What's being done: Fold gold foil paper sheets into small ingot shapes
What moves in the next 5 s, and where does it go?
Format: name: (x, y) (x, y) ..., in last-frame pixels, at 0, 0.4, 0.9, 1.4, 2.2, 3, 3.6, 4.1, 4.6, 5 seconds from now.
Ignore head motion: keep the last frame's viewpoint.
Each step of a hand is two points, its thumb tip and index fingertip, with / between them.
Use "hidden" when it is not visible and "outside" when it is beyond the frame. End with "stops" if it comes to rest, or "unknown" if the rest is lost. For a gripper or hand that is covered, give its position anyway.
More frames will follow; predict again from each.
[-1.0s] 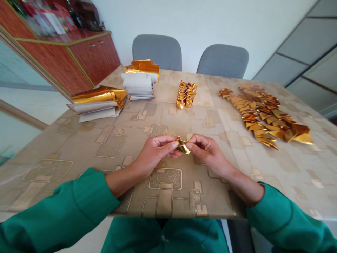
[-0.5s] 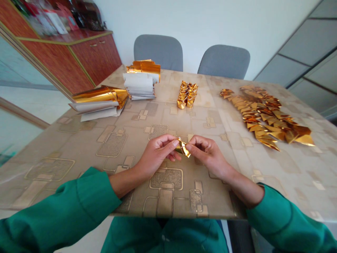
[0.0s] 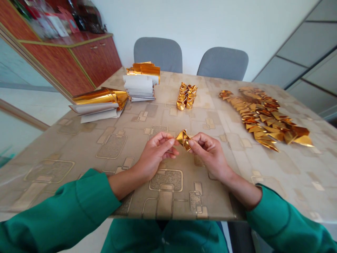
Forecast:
gold foil paper ingot: (183, 139) (181, 142) (181, 144) (181, 143) (184, 140) (182, 143) (187, 154) (188, 161) (188, 154) (186, 155)
left hand: (178, 140)/(175, 141) (183, 147)/(176, 147) (179, 143)/(176, 146) (179, 142)/(175, 145) (180, 144)/(178, 145) (183, 145)/(178, 147) (184, 156)/(183, 157) (183, 158)/(182, 158) (184, 154)/(183, 155) (183, 153)/(183, 147)
right hand: (189, 141)/(191, 148) (185, 146)/(189, 153) (185, 146)/(188, 153) (185, 146)/(190, 154) (188, 145)/(190, 151) (184, 149)/(190, 155) (188, 150)/(194, 159) (192, 152)/(195, 162) (190, 150)/(195, 157) (190, 151)/(195, 157)

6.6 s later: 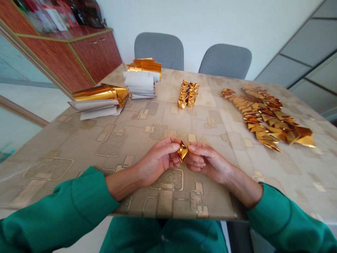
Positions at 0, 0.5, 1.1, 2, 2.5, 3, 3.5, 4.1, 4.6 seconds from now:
left hand: (182, 147)/(181, 146) (184, 151)/(181, 147) (181, 146)/(180, 146) (180, 149)/(179, 145) (182, 150)/(179, 146) (184, 154)/(180, 148) (183, 152)/(179, 149) (182, 155)/(179, 148) (180, 149)/(180, 143)
right hand: (189, 148)/(196, 155) (188, 148)/(195, 155) (190, 146)/(198, 154) (189, 146)/(195, 154) (186, 148)/(191, 155) (185, 149)/(187, 155) (186, 150)/(189, 155) (185, 151)/(185, 151) (191, 145)/(196, 152)

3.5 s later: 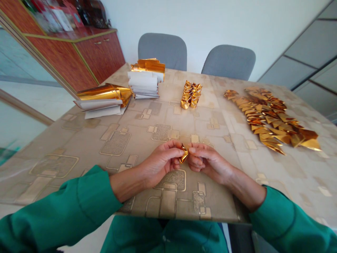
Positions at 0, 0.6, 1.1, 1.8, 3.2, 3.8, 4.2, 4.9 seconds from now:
gold foil paper ingot: (184, 154) (184, 151) (189, 148) (186, 149) (184, 136) (183, 136) (184, 135) (195, 108)
left hand: (187, 153)/(182, 150) (186, 155)/(183, 148) (184, 149)/(183, 144) (183, 148)/(183, 144) (179, 142)/(177, 137) (179, 140)/(177, 137) (178, 141)/(177, 135) (174, 141)/(176, 135)
right hand: (189, 150)/(193, 156) (189, 152)/(189, 151) (195, 146)/(199, 153) (192, 147)/(197, 154) (185, 147)/(188, 138) (188, 144)/(183, 138) (189, 142)/(184, 138) (200, 111)/(198, 109)

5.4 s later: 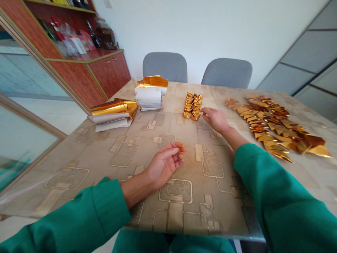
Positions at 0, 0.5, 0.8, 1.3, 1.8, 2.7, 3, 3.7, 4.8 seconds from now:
gold foil paper ingot: (195, 116) (195, 116) (191, 126) (184, 148) (189, 157) (191, 166) (192, 170) (189, 168) (190, 159)
left hand: (179, 151)/(180, 146) (180, 152)/(181, 148) (181, 147)/(178, 142) (183, 148)/(179, 141) (189, 155)/(187, 153) (192, 162)/(188, 158) (192, 163)/(189, 158) (193, 171)/(187, 161) (188, 155)/(188, 155)
right hand: (203, 115)/(201, 113) (202, 118)/(199, 116) (198, 130)/(198, 132) (190, 154)/(193, 156) (187, 155)/(191, 156) (195, 158)/(193, 165) (200, 159)/(211, 172) (193, 161)/(200, 170) (196, 162)/(198, 166)

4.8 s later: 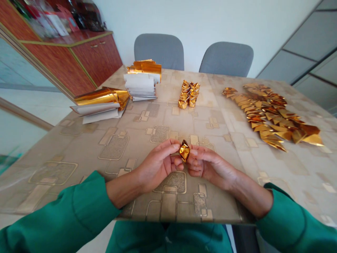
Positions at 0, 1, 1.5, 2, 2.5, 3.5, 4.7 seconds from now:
gold foil paper ingot: (184, 150) (181, 154) (181, 160) (186, 147) (185, 155) (182, 155) (183, 162)
left hand: (182, 147)/(182, 146) (183, 152)/(183, 146) (185, 160)/(185, 154) (178, 140)/(183, 138) (186, 154)/(185, 146) (185, 152)/(189, 149) (188, 165)/(187, 153)
right hand: (190, 153)/(192, 158) (188, 155)/(187, 154) (192, 145)/(190, 159) (195, 149)/(191, 148) (192, 150)/(191, 158) (188, 152)/(184, 157) (187, 155)/(188, 161)

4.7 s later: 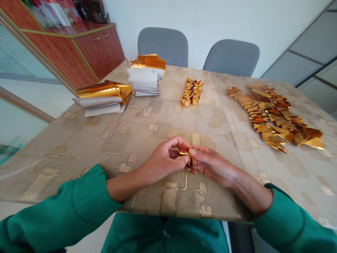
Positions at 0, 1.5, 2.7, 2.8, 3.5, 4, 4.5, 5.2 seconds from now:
gold foil paper ingot: (186, 158) (181, 140) (195, 103) stops
gold foil sheet with white back: hidden hidden hidden hidden hidden (98, 87) (102, 79) (180, 142)
left hand: (190, 162)/(189, 150) (184, 140)/(179, 137) (179, 147)/(182, 137) (179, 146)/(182, 136) (127, 99)/(131, 100) (101, 102)/(89, 107) (99, 84)/(93, 89) (172, 139)/(170, 136)
right hand: (190, 152)/(189, 158) (189, 150)/(191, 142) (199, 104)/(197, 103) (199, 104)/(197, 103) (214, 129)/(213, 129) (207, 133)/(206, 134) (206, 134)/(204, 133) (196, 149)/(188, 144)

